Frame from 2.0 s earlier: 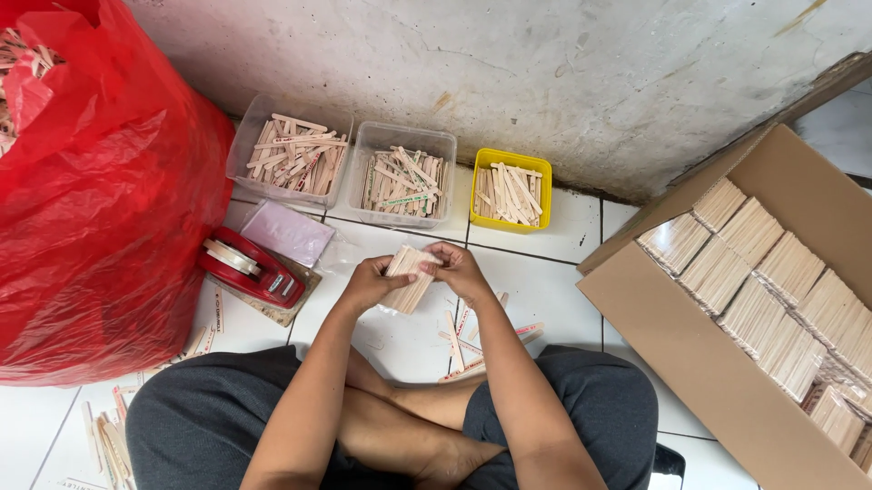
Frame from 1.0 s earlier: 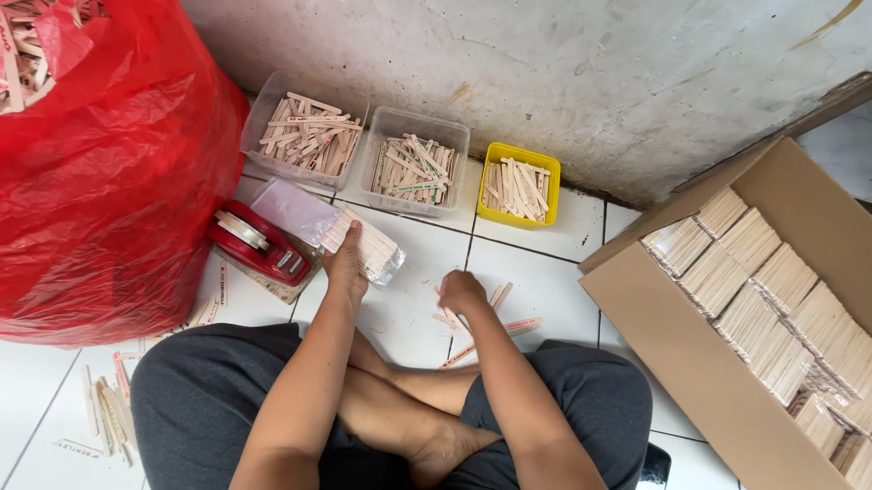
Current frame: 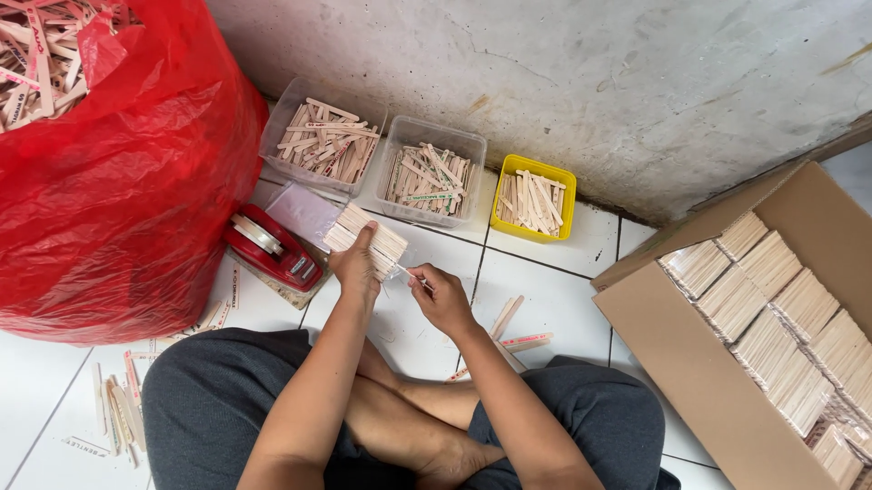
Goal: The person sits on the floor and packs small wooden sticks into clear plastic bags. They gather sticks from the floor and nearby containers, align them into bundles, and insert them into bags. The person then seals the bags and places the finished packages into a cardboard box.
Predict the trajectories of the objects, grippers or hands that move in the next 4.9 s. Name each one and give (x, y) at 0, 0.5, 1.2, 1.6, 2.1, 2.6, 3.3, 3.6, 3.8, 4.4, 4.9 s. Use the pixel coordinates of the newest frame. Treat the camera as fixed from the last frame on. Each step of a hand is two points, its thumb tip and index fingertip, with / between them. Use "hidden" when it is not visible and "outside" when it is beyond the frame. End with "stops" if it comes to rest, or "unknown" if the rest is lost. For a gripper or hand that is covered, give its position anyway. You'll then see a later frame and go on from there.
clear plastic bag of wooden sticks: (367, 241) (376, 229) (370, 230) (383, 237) (386, 229) (383, 227) (392, 241) (382, 236) (372, 243) (378, 249) (385, 254)
left hand: (377, 219)/(355, 222) (404, 232)/(378, 228) (403, 229)/(382, 230) (416, 235)/(398, 237) (423, 244)/(401, 234) (398, 227)/(390, 228) (415, 242)/(409, 249) (391, 224)/(375, 220) (360, 228)/(357, 235) (383, 224)/(375, 230) (398, 232)/(385, 237)
right hand: (413, 279)/(408, 273) (417, 275)/(412, 273) (413, 276)/(410, 272) (413, 274)/(415, 276) (424, 271)/(424, 269) (422, 272)/(424, 272) (423, 272)/(422, 271) (425, 273)/(426, 274) (408, 285)/(410, 284) (404, 283)/(412, 276) (405, 292)/(415, 254)

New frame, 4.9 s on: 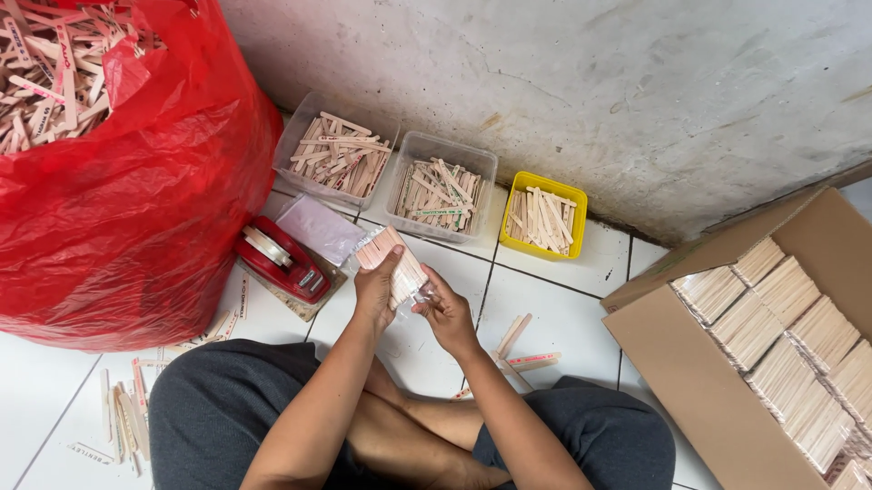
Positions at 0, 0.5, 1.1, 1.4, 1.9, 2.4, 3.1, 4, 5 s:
clear plastic bag of wooden sticks: (392, 267) (402, 267) (405, 264) (401, 264) (396, 258) (398, 256) (380, 246) stops
pinkish wooden stick: hidden hidden hidden hidden (465, 348) (459, 335) (412, 287) (462, 273) (462, 273)
thin wooden stick: hidden hidden hidden hidden hidden hidden hidden (488, 316) (415, 281)
left hand: (406, 246)/(393, 250) (422, 251)/(405, 256) (420, 248)/(408, 257) (412, 243)/(398, 250) (419, 255)/(396, 244) (412, 246)/(398, 246) (413, 243)/(386, 238) (401, 241)/(373, 238) (403, 234)/(376, 234)
right hand: (411, 306)/(423, 267) (414, 298)/(435, 282) (420, 289)/(436, 274) (416, 286)/(430, 267) (467, 329)/(481, 327) (456, 324)/(459, 326) (425, 295)/(415, 296) (486, 329)/(490, 329) (426, 292)/(422, 287)

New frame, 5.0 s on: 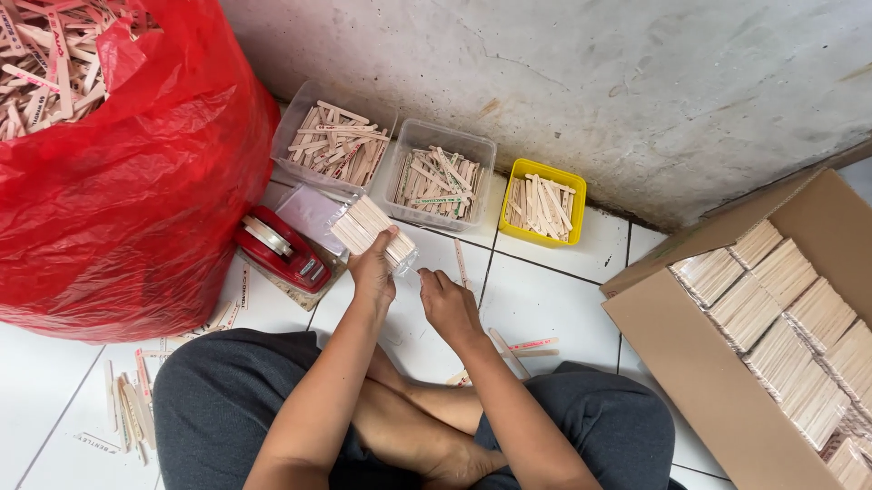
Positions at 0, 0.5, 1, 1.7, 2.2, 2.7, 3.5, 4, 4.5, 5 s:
clear plastic bag of wooden sticks: (373, 234) (374, 233) (373, 234) (380, 236) (372, 232) (374, 232) (374, 229) (376, 228) (404, 232) (383, 229)
left hand: (402, 222)/(374, 223) (407, 227)/(377, 224) (394, 221)/(371, 223) (406, 233)/(398, 238) (409, 230)/(382, 227) (409, 230)/(381, 226) (412, 232)/(383, 223) (417, 232)/(388, 224) (429, 242)/(419, 241) (424, 240)/(399, 238)

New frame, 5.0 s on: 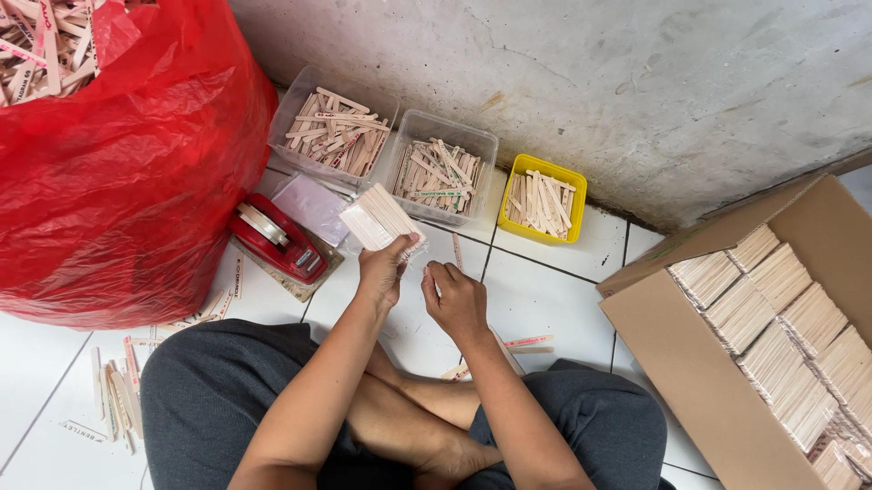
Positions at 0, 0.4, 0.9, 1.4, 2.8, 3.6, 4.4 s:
clear plastic bag of wooden sticks: (381, 223) (378, 224) (374, 222) (379, 223) (388, 245) (378, 247) (379, 250)
left hand: (423, 235)/(398, 233) (419, 235)/(394, 233) (417, 234)/(395, 229) (421, 242)/(402, 234) (398, 227)/(383, 219) (389, 228)/(374, 228) (389, 231)/(377, 239)
right hand: (429, 270)/(428, 271) (425, 271)/(426, 272) (423, 275)/(423, 274) (423, 278)/(423, 283) (420, 285)/(420, 286) (423, 290)/(422, 289) (430, 285)/(427, 286)

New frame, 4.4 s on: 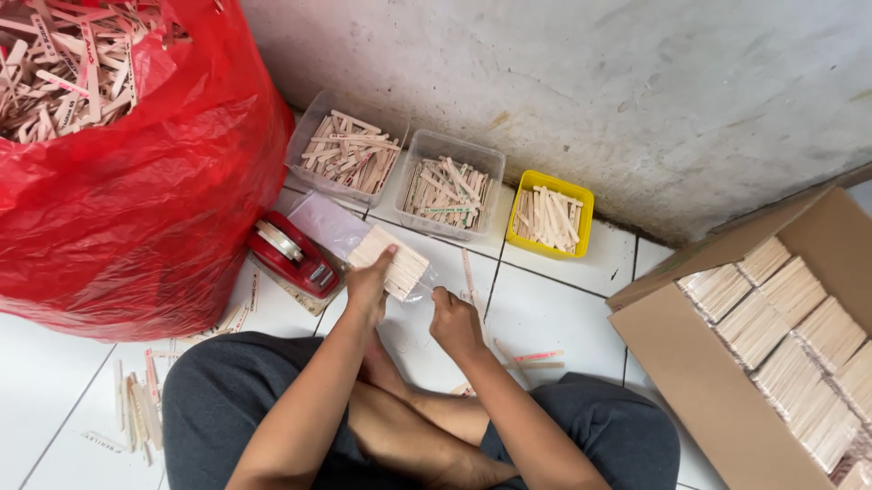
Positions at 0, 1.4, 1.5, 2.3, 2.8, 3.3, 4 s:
clear plastic bag of wooden sticks: (391, 263) (431, 283) (432, 284) (434, 281) (441, 285) (443, 265) (448, 270)
thin wooden stick: (426, 287) (478, 281) (479, 281) (477, 278) (481, 284) hidden hidden
left hand: (401, 244)/(389, 252) (444, 275)/(430, 277) (446, 276)/(431, 280) (445, 274)/(428, 279) (457, 278)/(438, 282) (451, 258)/(436, 257) (451, 282)/(438, 268)
right hand: (440, 297)/(438, 298) (496, 275)/(485, 284) (499, 275)/(485, 282) (486, 270)/(481, 276) (502, 278)/(485, 291) (504, 255)/(495, 249) (472, 267)/(479, 265)

